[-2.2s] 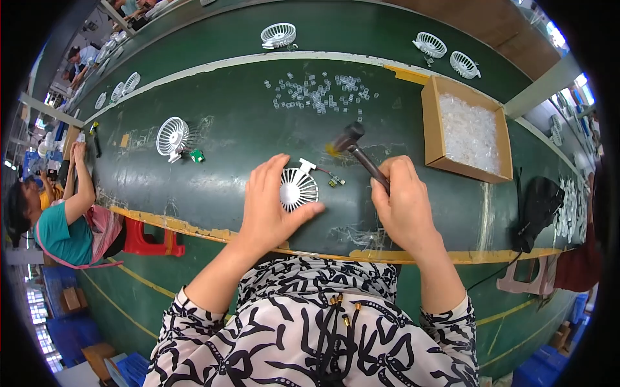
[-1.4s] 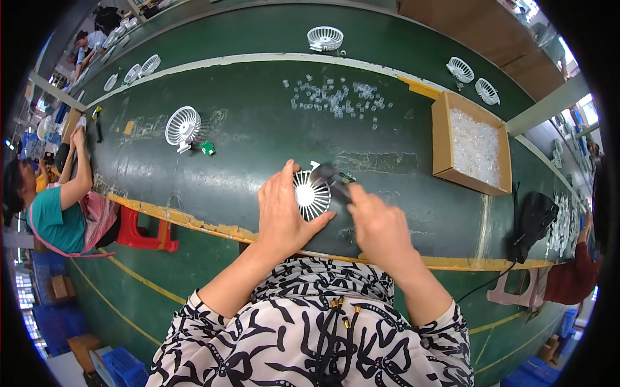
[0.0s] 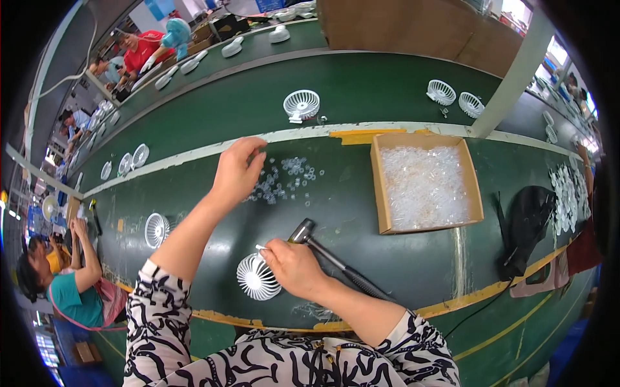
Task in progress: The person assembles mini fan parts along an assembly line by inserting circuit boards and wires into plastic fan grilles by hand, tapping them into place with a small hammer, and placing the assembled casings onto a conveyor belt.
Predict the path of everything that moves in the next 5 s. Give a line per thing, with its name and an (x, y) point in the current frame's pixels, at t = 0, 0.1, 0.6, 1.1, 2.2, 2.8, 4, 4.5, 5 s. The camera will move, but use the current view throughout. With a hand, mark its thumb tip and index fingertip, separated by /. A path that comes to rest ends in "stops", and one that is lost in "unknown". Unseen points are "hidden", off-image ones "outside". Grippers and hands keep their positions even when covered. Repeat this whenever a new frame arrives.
white fan grille with circuit board: (259, 276) (258, 275) (258, 277) (259, 280) (275, 277) (277, 286) (283, 284) (275, 284) (225, 207)
white fan grille with circuit board: (301, 104) (301, 104) (298, 103) (174, 186) (165, 205) stops
left hand: (262, 157)/(263, 145) (275, 138)/(278, 126) (300, 123)/(298, 112) (184, 191)/(176, 181) (251, 243)/(253, 236) (254, 259)/(257, 250) (265, 259)/(271, 250) (259, 256)/(267, 253) (227, 180)/(228, 179)
right hand: (262, 253)/(270, 254) (263, 252)/(269, 253) (257, 256)/(268, 258) (263, 254)/(268, 254) (273, 250)/(271, 252) (270, 254)/(267, 259) (272, 254)/(273, 258) (277, 254)/(280, 258) (269, 267)/(270, 248)

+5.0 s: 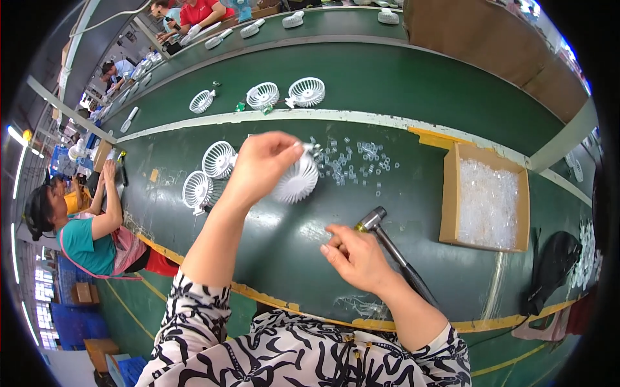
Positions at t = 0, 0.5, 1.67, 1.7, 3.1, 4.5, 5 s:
white fan grille with circuit board: (294, 176) (521, 178) stops
white fan grille with circuit board: (198, 191) (198, 191) hidden hidden (287, 211) (300, 228) (298, 231)
white fan grille with circuit board: (306, 92) (325, 88) (173, 95) stops
white fan grille with circuit board: (201, 101) (201, 101) (233, 87) (234, 86) (236, 146) stops
left hand: (304, 148)/(303, 147) (318, 108)/(322, 97) (240, 102)/(229, 102) (244, 102)/(233, 101) (277, 242)/(267, 230) (300, 267)/(298, 245) (301, 269)/(300, 253)
right hand: (327, 248)/(332, 229) (328, 248)/(327, 239) (331, 248)/(330, 239) (332, 247)/(331, 238) (339, 234)/(335, 228) (311, 271)/(309, 271) (313, 274)/(310, 273)

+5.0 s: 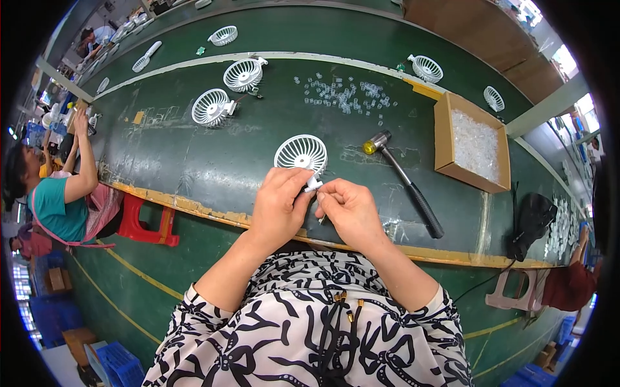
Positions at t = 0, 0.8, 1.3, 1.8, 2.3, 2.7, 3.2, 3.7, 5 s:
small hammer with yellow tip: (405, 180) (405, 180) (405, 180) (386, 171) (421, 160) (381, 176) (398, 177) stops
white fan grille with circuit board: (300, 158) (316, 213) (323, 204) (312, 176) (307, 173) (309, 175) (311, 183) (320, 171) (349, 179)
left hand: (307, 192)/(310, 170) (314, 177)/(322, 183) (338, 167)/(335, 181) (329, 201)/(300, 153) (327, 200)/(291, 148) (329, 201)/(297, 149) (330, 209)/(296, 154) (305, 149)/(300, 132) (308, 151)/(313, 148)
right hand: (321, 195)/(315, 197) (342, 190)/(340, 186) (370, 177)/(372, 170) (382, 178)/(390, 169) (376, 174)/(379, 151) (379, 178)/(383, 166) (342, 170)/(340, 169) (335, 153)/(331, 157) (337, 152)/(328, 158)

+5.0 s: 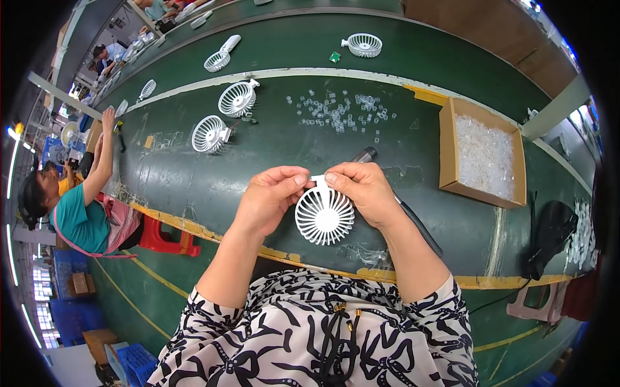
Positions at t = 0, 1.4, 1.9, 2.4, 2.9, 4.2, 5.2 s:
white fan grille with circuit board: (325, 215) (319, 203) (310, 72) (453, 92) stops
white fan grille with circuit board: (237, 99) (237, 99) (237, 99) (237, 99) (242, 80) (288, 178) (301, 189)
left hand: (299, 176)/(306, 172) (307, 169)/(315, 175) (285, 84)/(283, 92) (283, 68)/(264, 70) (250, 96)/(245, 96) (299, 211)/(295, 182) (301, 209)/(303, 192)
right hand: (327, 176)/(320, 182) (331, 177)/(332, 180) (324, 179)/(325, 169) (325, 179)/(323, 172) (328, 179)/(323, 175) (311, 215)/(310, 217) (316, 218)/(312, 218)

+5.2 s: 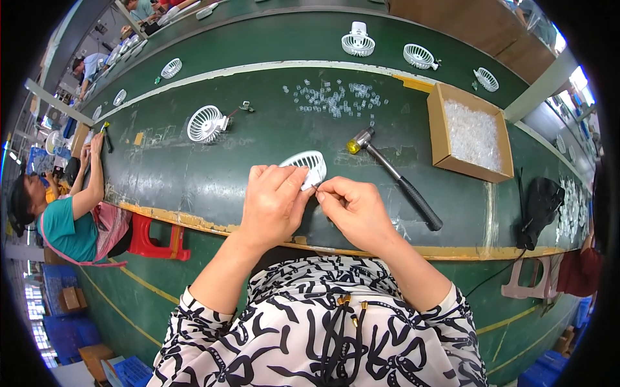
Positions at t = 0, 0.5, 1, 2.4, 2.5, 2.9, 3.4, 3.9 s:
small hammer with yellow tip: (395, 176) (395, 176) (395, 176) (358, 189) (372, 175) (392, 175) stops
white fan grille with circuit board: (303, 169) (306, 225) (319, 228) (309, 190) (308, 190) (306, 192) (314, 198) (322, 200)
left hand: (304, 189)/(307, 171) (308, 187)/(313, 193) (325, 185)/(330, 198) (327, 214)/(292, 161) (326, 214)/(292, 161) (325, 219)/(288, 162) (330, 224)/(301, 165) (293, 117)/(292, 112)
right hand: (320, 197)/(316, 198) (331, 195)/(332, 195) (343, 200)/(344, 198) (367, 198)/(364, 178) (373, 186)/(372, 168) (338, 172)/(338, 164) (336, 180)/(334, 180) (345, 180)/(344, 181)

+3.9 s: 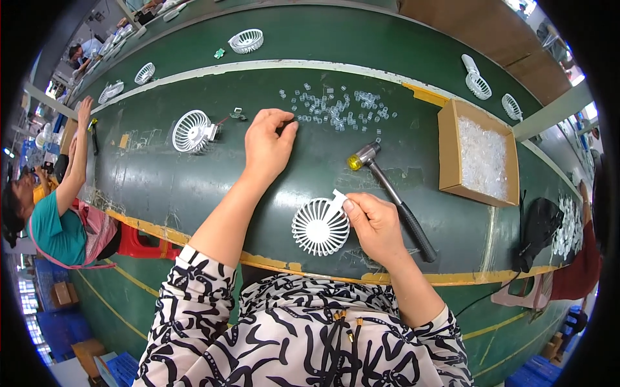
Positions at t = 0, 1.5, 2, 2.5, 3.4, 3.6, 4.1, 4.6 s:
white fan grille with circuit board: (321, 226) (307, 299) (314, 280) (270, 223) (334, 10) stops
white fan grille with circuit board: (144, 74) (144, 74) (144, 74) (144, 74) (196, 63) (209, 58) (238, 43) (281, 200)
left hand: (291, 125)/(290, 120) (289, 241)/(295, 231) (301, 234)/(306, 224) (263, 204)/(273, 212) (190, 84)/(190, 69) (208, 72)/(205, 59) (225, 72)/(225, 59) (271, 232)/(267, 217)
right hand: (346, 204)/(345, 203) (316, 241)/(308, 243) (318, 230)/(315, 233) (303, 169)/(301, 162) (295, 184)/(293, 182) (297, 179)/(295, 178) (293, 175)/(291, 171) (299, 169)/(296, 168)

